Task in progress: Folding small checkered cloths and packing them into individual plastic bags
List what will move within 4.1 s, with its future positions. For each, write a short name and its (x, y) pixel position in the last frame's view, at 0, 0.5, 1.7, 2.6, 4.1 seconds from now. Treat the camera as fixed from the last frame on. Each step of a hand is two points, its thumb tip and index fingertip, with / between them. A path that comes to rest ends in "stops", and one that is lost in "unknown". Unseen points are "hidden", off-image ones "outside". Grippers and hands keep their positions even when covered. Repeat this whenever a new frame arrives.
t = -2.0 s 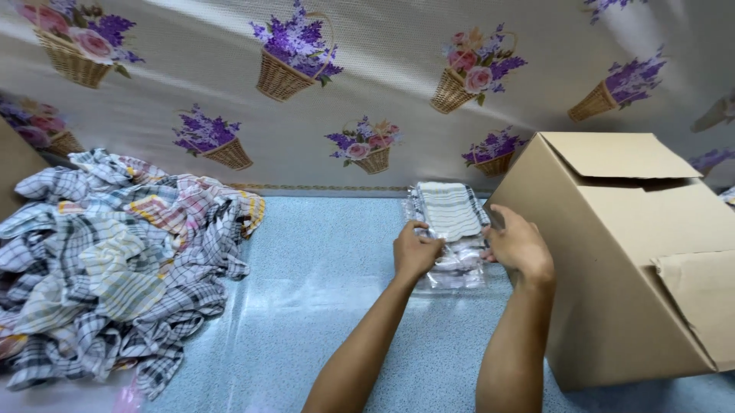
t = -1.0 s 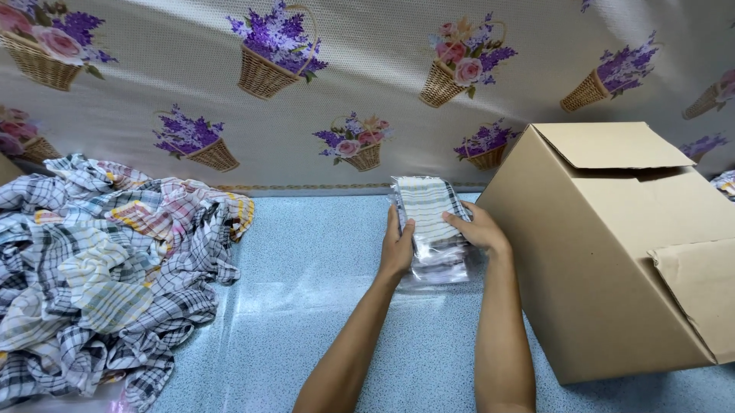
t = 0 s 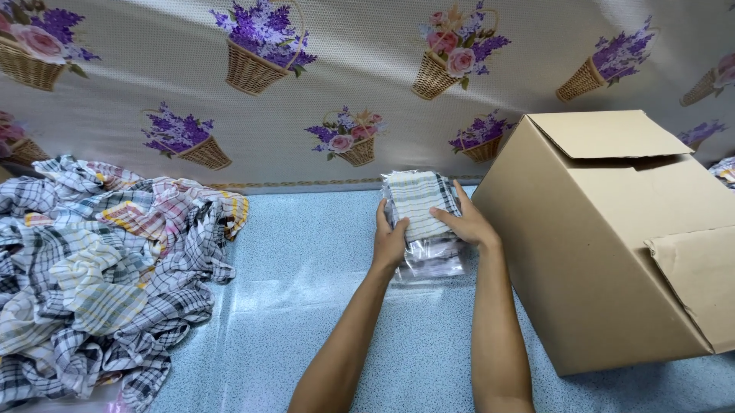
white striped cloth with dark checkered borders: (94, 283) (94, 283) (94, 283) (243, 170) (294, 173)
left hand: (411, 220)/(387, 199) (406, 217)/(396, 200) (117, 208)/(89, 194) (208, 178)/(181, 144) (200, 183)/(190, 164)
right hand: (430, 210)/(455, 182) (409, 201)/(415, 179) (281, 269)/(278, 232) (283, 271)/(293, 239) (370, 202)/(366, 214)

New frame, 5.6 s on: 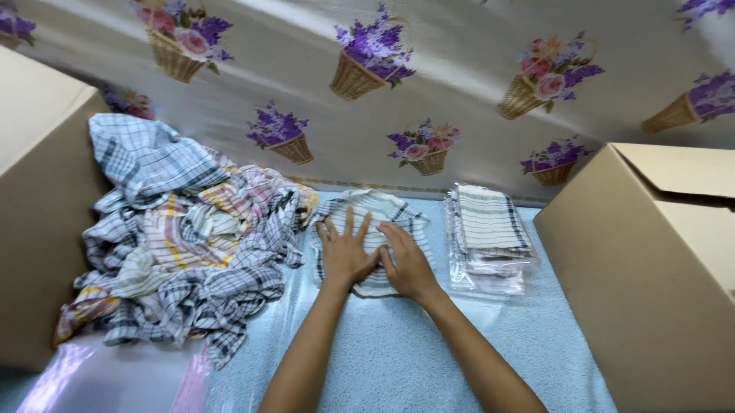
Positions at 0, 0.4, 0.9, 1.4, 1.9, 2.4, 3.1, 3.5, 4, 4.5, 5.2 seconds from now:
white striped cloth with dark checkered borders: (372, 241) (370, 244) (374, 246) (379, 249) (369, 272) (371, 275) (370, 272) (371, 271) (371, 272) (372, 271) (377, 277)
left hand: (385, 247)/(367, 214) (368, 233)/(331, 216) (373, 237)/(342, 216) (375, 240)/(345, 217) (358, 236)/(351, 218) (319, 226)/(320, 220) (328, 219)/(330, 222) (328, 226)/(321, 209) (357, 235)/(352, 236) (346, 229)/(349, 222) (381, 237)/(384, 237)
right hand: (382, 249)/(377, 227) (374, 256)/(384, 232) (396, 277)/(412, 244) (434, 297)/(416, 249) (369, 265)/(376, 239) (377, 268)/(389, 233) (376, 265)/(388, 234) (376, 264)/(390, 232) (370, 264)/(376, 239) (371, 264)/(377, 239) (388, 237)/(382, 231)

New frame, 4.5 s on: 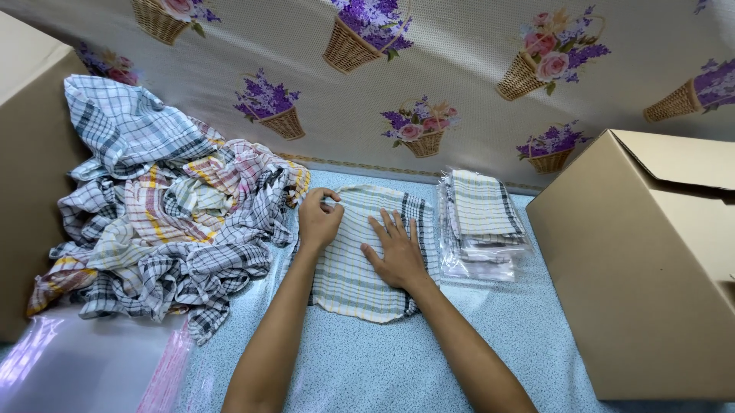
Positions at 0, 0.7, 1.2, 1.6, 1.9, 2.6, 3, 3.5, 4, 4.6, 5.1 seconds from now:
white striped cloth with dark checkered borders: (362, 252) (366, 258) (366, 258) (366, 258) (366, 258) (371, 194) (358, 238) (369, 254) (358, 243) stops
left hand: (336, 209)/(339, 202) (371, 218)/(375, 218) (373, 221)/(375, 220) (372, 220)/(376, 219) (356, 205)/(353, 198) (317, 165)/(322, 158) (310, 238)/(308, 238) (358, 238)/(359, 225) (367, 235)/(324, 183) (366, 250)/(339, 204) (365, 259)/(334, 202)
right hand: (360, 245)/(368, 220) (378, 216)/(372, 209) (381, 213)/(376, 211) (381, 215)/(375, 210) (396, 212)/(393, 200) (440, 194)/(439, 182) (406, 269)/(401, 263) (405, 239)/(403, 217) (391, 226)/(404, 208) (401, 221)/(400, 205) (395, 224)/(394, 216)

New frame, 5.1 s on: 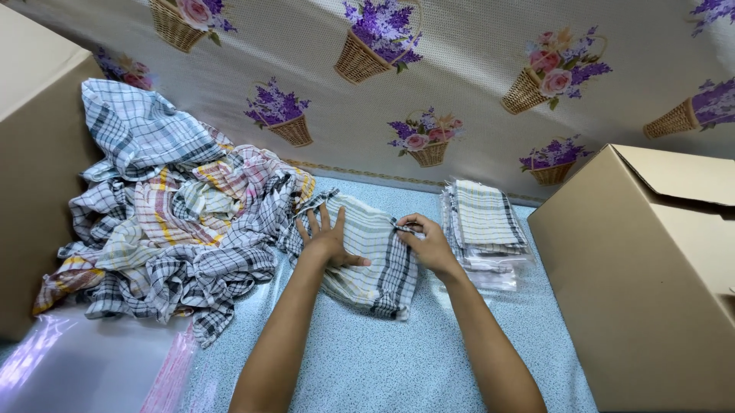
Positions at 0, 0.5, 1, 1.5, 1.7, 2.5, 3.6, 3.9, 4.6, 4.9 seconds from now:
white striped cloth with dark checkered borders: (363, 252) (364, 247) (365, 247) (381, 232) (382, 219) (365, 265) (373, 258) (373, 258) (376, 255) (373, 266)
left hand: (370, 266)/(339, 209) (373, 249)/(335, 195) (364, 246)/(359, 227) (326, 219)/(337, 206) (294, 177)/(305, 161) (314, 200)/(307, 188) (351, 217)/(345, 204) (351, 218)/(347, 205) (366, 228)/(353, 203) (372, 234)/(343, 202)
right hand: (400, 232)/(399, 224) (407, 228)/(416, 205) (376, 289)/(371, 283) (430, 234)/(438, 226) (471, 246)/(485, 236) (428, 217)/(427, 204) (469, 377)/(403, 398) unknown

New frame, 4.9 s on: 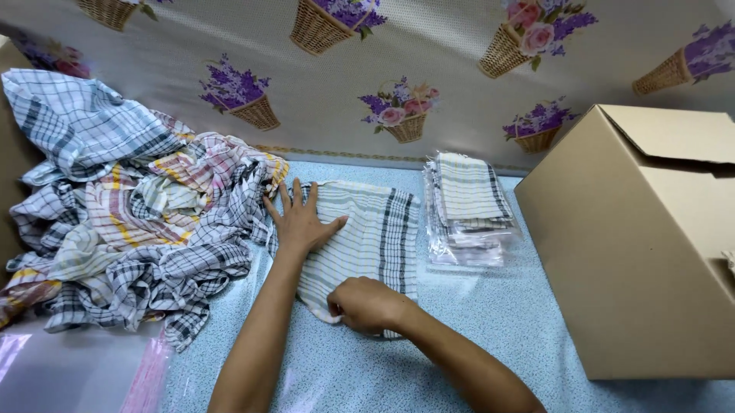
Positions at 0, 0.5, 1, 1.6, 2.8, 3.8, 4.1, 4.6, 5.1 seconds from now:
white striped cloth with dark checkered borders: (350, 251) (363, 225) (348, 221) (351, 255) (356, 235) (354, 221) (358, 211) (352, 227) (357, 219)
left hand: (347, 217)/(315, 185) (362, 233)/(365, 203) (327, 228)/(328, 230) (332, 239)/(321, 231) (347, 205)/(351, 200) (305, 199)/(312, 183) (303, 195)/(302, 173) (298, 209)/(306, 200) (318, 207)/(311, 188)
right hand: (345, 319)/(338, 315) (376, 210)/(376, 212) (360, 251)/(354, 242) (388, 230)/(381, 211) (392, 207)/(383, 197) (407, 192)/(407, 187) (415, 189)/(416, 181) (408, 187)/(411, 181) (414, 185)/(417, 176)

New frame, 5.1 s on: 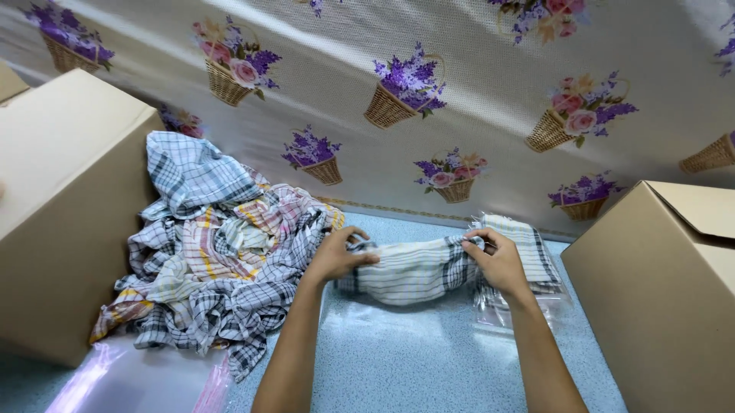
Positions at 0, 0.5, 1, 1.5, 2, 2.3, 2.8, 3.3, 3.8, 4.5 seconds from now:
white striped cloth with dark checkered borders: (408, 271) (416, 255) (419, 254) (415, 249) (425, 251) (434, 244) (437, 242) (432, 241) (423, 242) (408, 247)
left hand: (373, 256)/(368, 239) (367, 223)/(360, 212) (362, 215)/(358, 214) (353, 216)/(357, 207) (368, 211)/(358, 200) (373, 220)/(373, 203) (382, 207)/(378, 210) (379, 207)/(375, 205) (364, 200)/(362, 195) (350, 205)/(343, 203)
right hand: (463, 243)/(466, 235) (470, 258)/(476, 252) (482, 244)/(479, 236) (469, 248)/(474, 245) (488, 240)/(492, 233) (500, 238)/(499, 229) (497, 237)/(505, 218) (497, 237)/(499, 226) (490, 239)/(491, 229) (477, 250)/(481, 238)

